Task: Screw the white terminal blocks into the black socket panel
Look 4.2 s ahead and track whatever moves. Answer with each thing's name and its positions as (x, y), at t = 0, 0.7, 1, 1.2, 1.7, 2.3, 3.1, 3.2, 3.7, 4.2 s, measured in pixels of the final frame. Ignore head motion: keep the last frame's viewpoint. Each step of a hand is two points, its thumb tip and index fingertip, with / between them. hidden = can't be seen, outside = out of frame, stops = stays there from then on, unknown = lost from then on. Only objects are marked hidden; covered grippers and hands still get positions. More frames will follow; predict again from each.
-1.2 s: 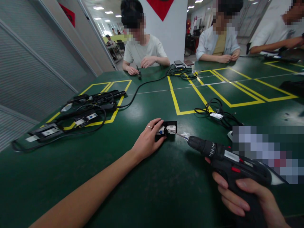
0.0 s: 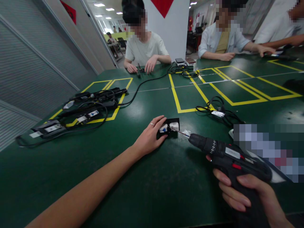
right hand: (239, 178)/(222, 162) (239, 178)/(221, 158) (241, 179)/(216, 158) (240, 179)/(216, 158) (240, 179)/(213, 155) stops

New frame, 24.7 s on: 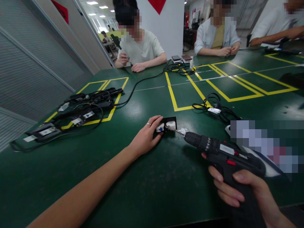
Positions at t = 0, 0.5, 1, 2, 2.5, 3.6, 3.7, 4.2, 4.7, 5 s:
right hand: (235, 176)/(209, 152) (235, 177)/(209, 153) (235, 176)/(210, 153) (235, 177)/(210, 153) (235, 176)/(210, 154) (233, 176)/(210, 157) (234, 175)/(211, 158) (232, 177)/(227, 178) (232, 176)/(215, 163) (233, 176)/(208, 157)

